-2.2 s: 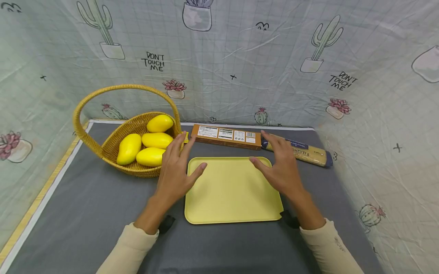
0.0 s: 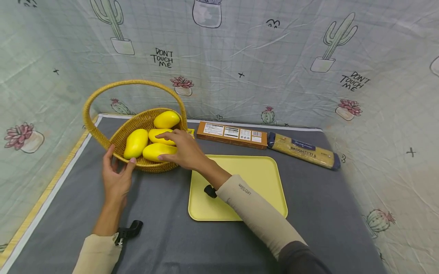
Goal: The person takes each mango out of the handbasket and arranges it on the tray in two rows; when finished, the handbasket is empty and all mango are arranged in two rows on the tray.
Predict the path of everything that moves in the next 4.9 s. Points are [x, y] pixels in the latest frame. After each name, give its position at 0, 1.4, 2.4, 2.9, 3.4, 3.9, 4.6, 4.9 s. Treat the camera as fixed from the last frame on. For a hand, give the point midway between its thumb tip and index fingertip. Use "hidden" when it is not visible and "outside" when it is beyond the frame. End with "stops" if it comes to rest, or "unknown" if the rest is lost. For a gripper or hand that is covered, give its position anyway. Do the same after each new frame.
yellow mango: [158, 152] [155, 149] [163, 138] [181, 140] [201, 146] [211, 153] [210, 161] [210, 161]
right hand: [155, 148] [150, 149] [159, 139] [176, 142] [196, 147] [207, 154] [205, 162] [205, 162]

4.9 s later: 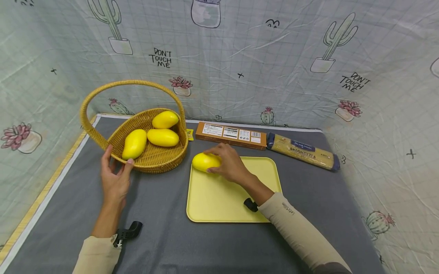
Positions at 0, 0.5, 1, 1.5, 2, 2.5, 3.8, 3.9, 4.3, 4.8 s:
yellow mango: [163, 137] [163, 137] [163, 137] [163, 137] [163, 137] [162, 136] [156, 151] [155, 151] [152, 148] [155, 146]
right hand: [203, 163] [201, 161] [184, 150] [166, 142] [155, 139] [153, 136] [154, 151] [153, 151] [149, 148] [153, 145]

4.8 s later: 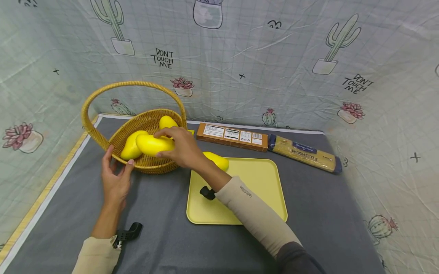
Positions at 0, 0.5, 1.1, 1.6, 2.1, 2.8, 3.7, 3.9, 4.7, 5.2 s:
yellow mango: [155, 145] [166, 147] [193, 150] [216, 154] [232, 157] [253, 163] [251, 166] stops
right hand: [153, 145] [165, 148] [191, 152] [215, 156] [231, 159] [252, 164] [250, 165] [249, 164] [224, 151] [195, 141]

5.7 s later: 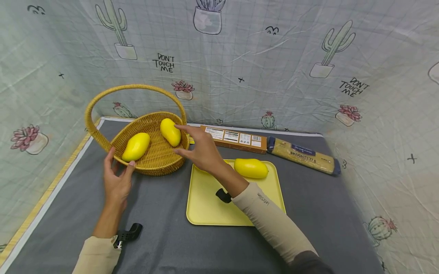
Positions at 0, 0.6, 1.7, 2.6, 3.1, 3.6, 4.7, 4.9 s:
yellow mango: [171, 132] [171, 132] [166, 130] [159, 145] [156, 142] [157, 140] [200, 168] [205, 178]
right hand: [172, 138] [157, 134] [155, 130] [153, 145] [150, 141] [150, 140] [193, 171] [199, 180]

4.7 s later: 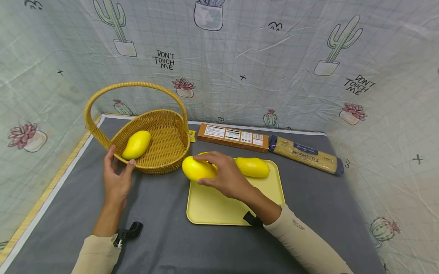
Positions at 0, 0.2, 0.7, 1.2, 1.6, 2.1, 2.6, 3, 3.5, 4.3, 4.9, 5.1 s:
yellow mango: [200, 169] [205, 179] [207, 187] [207, 189] [212, 189] stops
right hand: [194, 171] [199, 179] [202, 188] [197, 185] [176, 173] [149, 159] [133, 146] [128, 138] [129, 137] [132, 143] stops

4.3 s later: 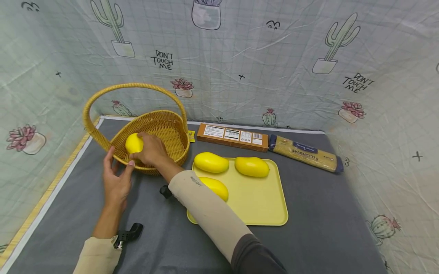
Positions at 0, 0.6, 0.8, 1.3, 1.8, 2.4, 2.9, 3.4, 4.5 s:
yellow mango: [135, 145] [134, 145] [134, 143] [129, 140] [129, 136] [142, 140] [167, 151] [192, 161] [243, 181]
right hand: [131, 144] [130, 144] [130, 143] [126, 137] [126, 133] [140, 140] [165, 151] [191, 162] [244, 182]

